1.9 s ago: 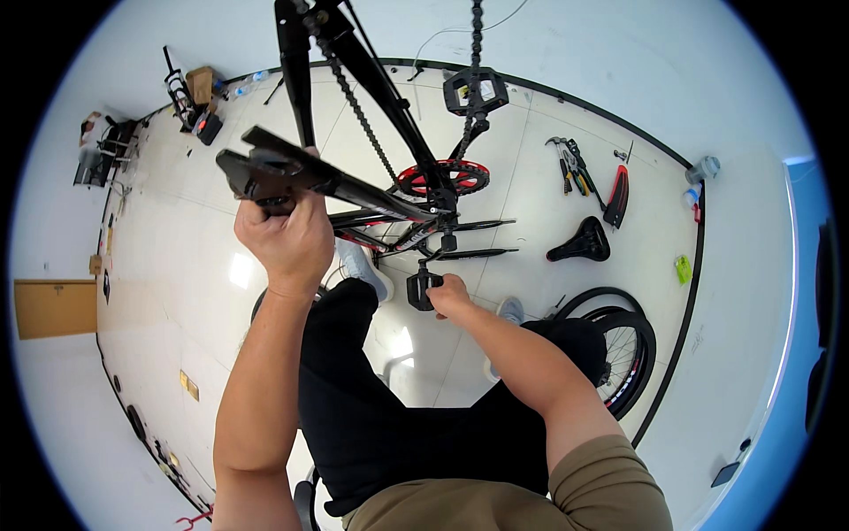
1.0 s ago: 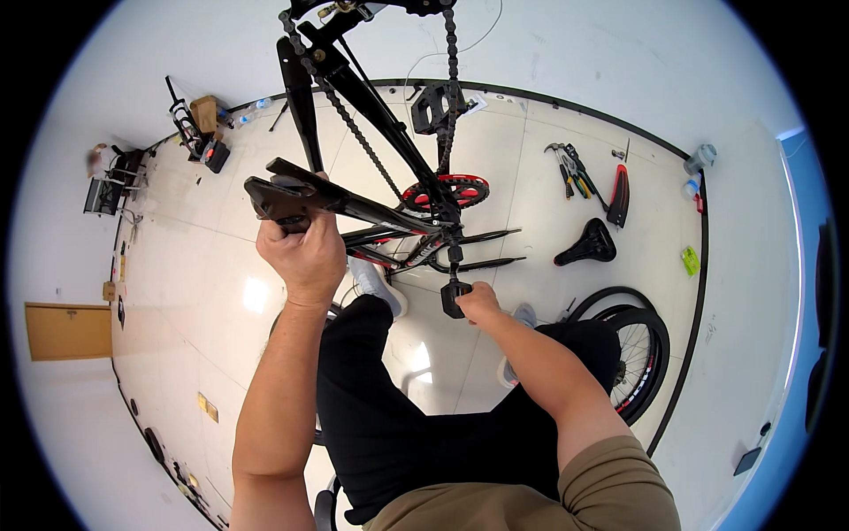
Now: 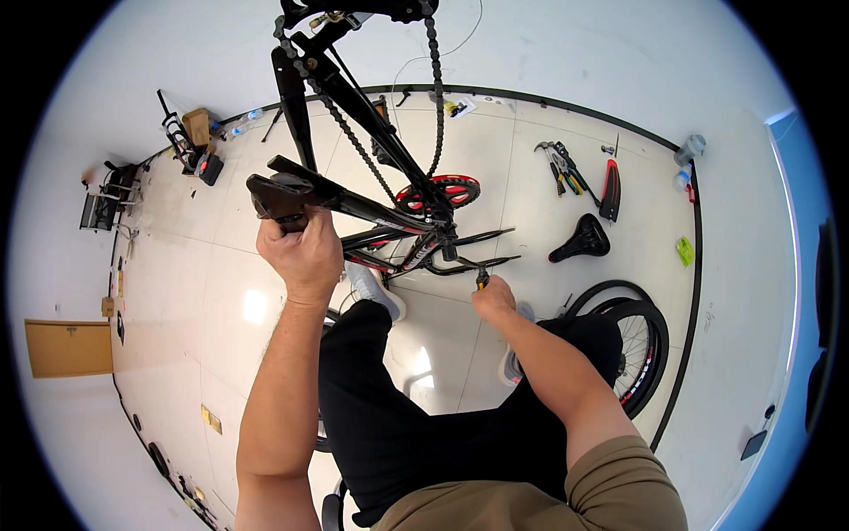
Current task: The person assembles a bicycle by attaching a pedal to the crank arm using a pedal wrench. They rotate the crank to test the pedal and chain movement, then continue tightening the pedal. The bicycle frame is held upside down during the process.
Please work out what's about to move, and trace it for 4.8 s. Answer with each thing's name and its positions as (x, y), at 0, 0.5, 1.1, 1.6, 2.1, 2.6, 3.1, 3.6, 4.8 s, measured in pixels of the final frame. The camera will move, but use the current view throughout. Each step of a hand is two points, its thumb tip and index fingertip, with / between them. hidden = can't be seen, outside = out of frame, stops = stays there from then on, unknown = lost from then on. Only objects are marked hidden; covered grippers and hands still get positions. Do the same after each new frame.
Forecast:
black and red bicycle frame: (419, 208) (394, 210) (391, 238) (385, 232) (389, 233) (394, 230) (396, 227) (403, 225) (408, 228)
black bicycle pedal: (483, 281) (488, 276) (516, 269) (521, 265) (530, 266) (540, 269) (545, 268) (542, 266) (495, 273)
left hand: (308, 201)/(307, 188) (321, 193)/(319, 197) (356, 165)/(338, 162) (361, 164)/(342, 163) (360, 163)/(342, 162) (356, 168)/(340, 163) (352, 168)/(338, 157) stops
right hand: (481, 294)/(486, 290) (486, 289)/(494, 286) (509, 278)/(518, 274) (515, 278)/(526, 273) (521, 277)/(532, 273) (540, 269)/(547, 264) (549, 259)/(553, 255) (548, 257)/(545, 255) (512, 260)/(481, 276)

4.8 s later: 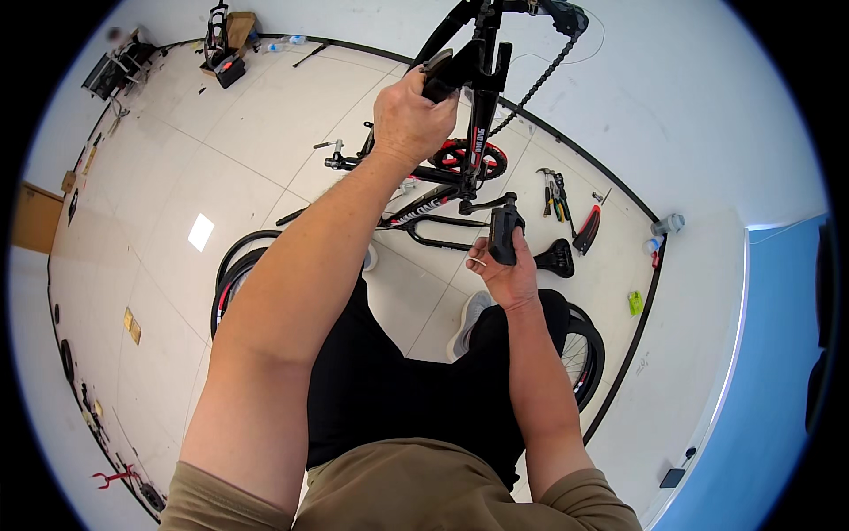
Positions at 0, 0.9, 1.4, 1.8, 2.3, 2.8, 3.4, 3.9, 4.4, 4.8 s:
black bicycle pedal: (504, 234) (450, 225) (426, 220) (405, 223) (390, 226) (393, 228) (384, 234) (397, 241) (401, 244) (411, 250)
left hand: (454, 91)/(442, 83) (453, 93)/(441, 81) (440, 86)/(424, 91) (425, 83)/(416, 91) (435, 84)/(426, 91) (439, 83)/(428, 90) (449, 92)/(439, 81) (464, 91)/(449, 80) (464, 91)/(449, 80) (441, 89)/(427, 85)
right hand: (522, 228)/(491, 233) (468, 217)/(434, 233) (440, 214)/(410, 234) (419, 216)/(401, 237) (396, 219)/(386, 244) (402, 226)/(400, 229) (388, 238)/(393, 242) (393, 247)/(398, 246) (401, 253)/(407, 250) (412, 261)/(417, 258)

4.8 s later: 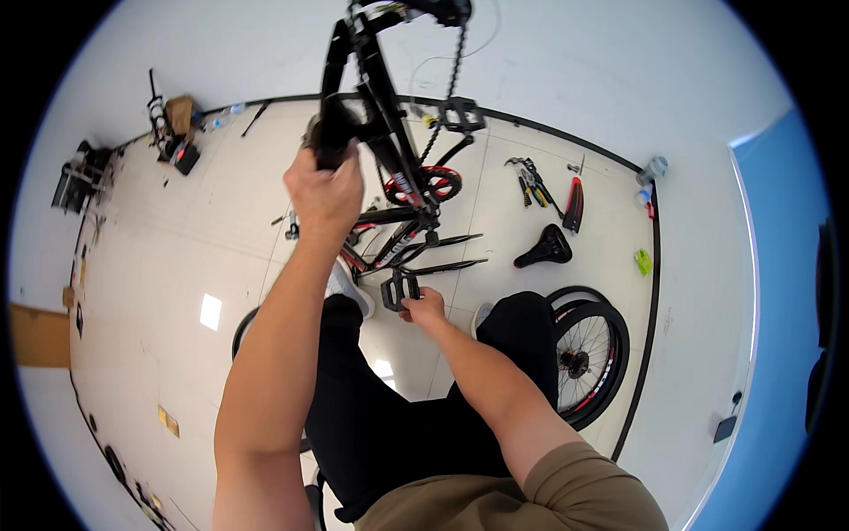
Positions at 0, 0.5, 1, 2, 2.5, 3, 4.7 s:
black and red bicycle frame: (409, 191) (419, 188) (422, 187) (391, 210) (398, 202) (400, 200) (405, 198)
black bicycle pedal: (399, 289) (423, 290) (446, 286) (491, 273) (508, 269) (514, 263) (498, 255)
left hand: (351, 141)/(337, 141) (330, 147)/(327, 157) (338, 147)/(334, 155) (377, 134)/(359, 136) (381, 132)/(360, 136) (374, 134)/(358, 129) (368, 135)/(354, 131)
right hand: (403, 300)/(408, 295) (430, 297)/(433, 293) (457, 291)/(457, 289) (502, 278)/(504, 276) (518, 271)/(527, 268) (526, 266)/(529, 265) (515, 249)/(486, 254)

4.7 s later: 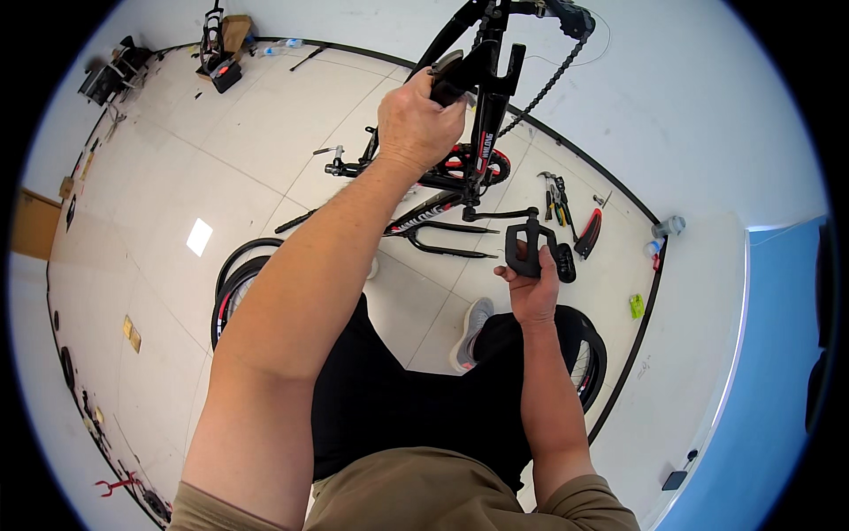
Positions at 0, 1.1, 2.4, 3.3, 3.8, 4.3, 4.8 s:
black bicycle pedal: (529, 248) (516, 244) (446, 232) (426, 237) (396, 243) stops
left hand: (463, 96)/(449, 87) (462, 96)/(448, 89) (455, 97)/(443, 81) (408, 93)/(408, 99) (425, 109)/(424, 109) (435, 116)/(428, 109) (439, 115)/(427, 105)
right hand: (546, 248)/(519, 244) (537, 242)/(519, 240) (460, 227)/(441, 234) (438, 226)/(414, 218) (406, 230)/(390, 227) (407, 233)/(391, 230) (405, 238)/(394, 233)

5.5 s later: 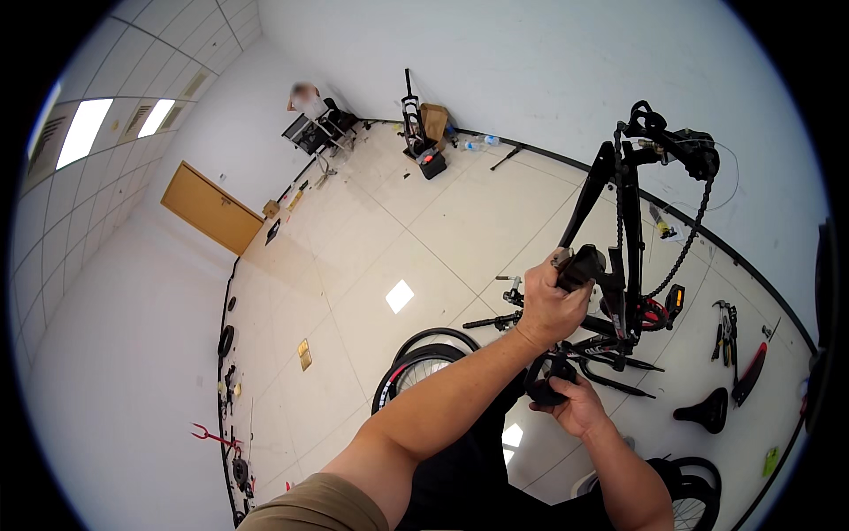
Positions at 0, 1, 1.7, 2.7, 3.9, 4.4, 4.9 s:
black bicycle pedal: (550, 380) (536, 376) (539, 377) (554, 383) (625, 405) (643, 413) (661, 417)
left hand: (590, 278)/(580, 271) (557, 246)/(560, 252) (558, 247)/(562, 251) (564, 250)/(562, 254) (612, 258)/(603, 239) (611, 259)/(605, 243) (611, 261)/(604, 248)
right hand: (555, 379)/(549, 369) (533, 377)/(535, 380) (543, 387)/(545, 386) (563, 388)/(558, 384) (629, 407)/(630, 403) (648, 409)/(652, 407) (655, 415)/(663, 415)

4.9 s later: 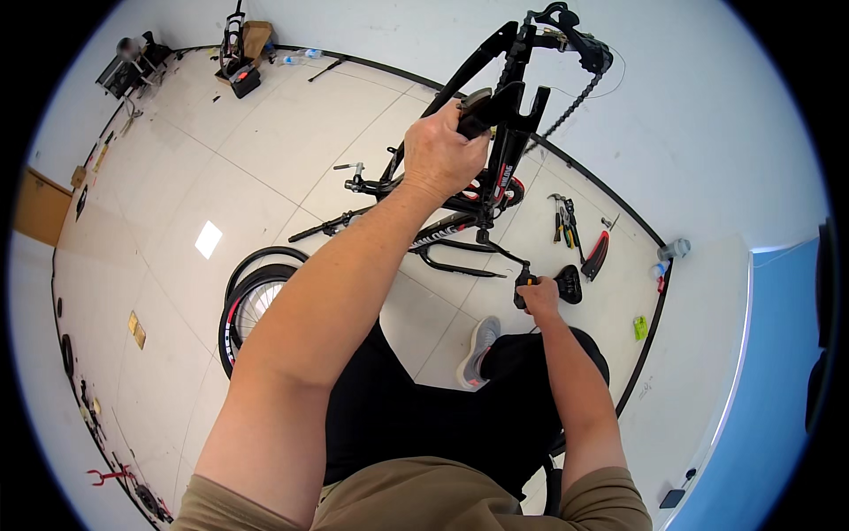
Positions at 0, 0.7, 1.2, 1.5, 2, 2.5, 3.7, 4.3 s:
black bicycle pedal: (525, 289) (528, 289) (536, 289) (542, 288) (542, 283) (531, 272) (504, 261) (441, 256)
left hand: (485, 128)/(476, 116) (480, 121)/(466, 112) (479, 125)/(469, 117) (481, 126)/(470, 116) (475, 121)/(465, 104) (460, 112)/(446, 117) (482, 130)/(476, 112) (462, 126)/(453, 116)
right hand: (520, 288)/(526, 288) (534, 285)/(537, 291) (540, 284)/(548, 288) (546, 280)/(551, 286) (556, 269)/(548, 271) (547, 256)/(535, 255) (516, 255)/(499, 246) (448, 248)/(432, 254)

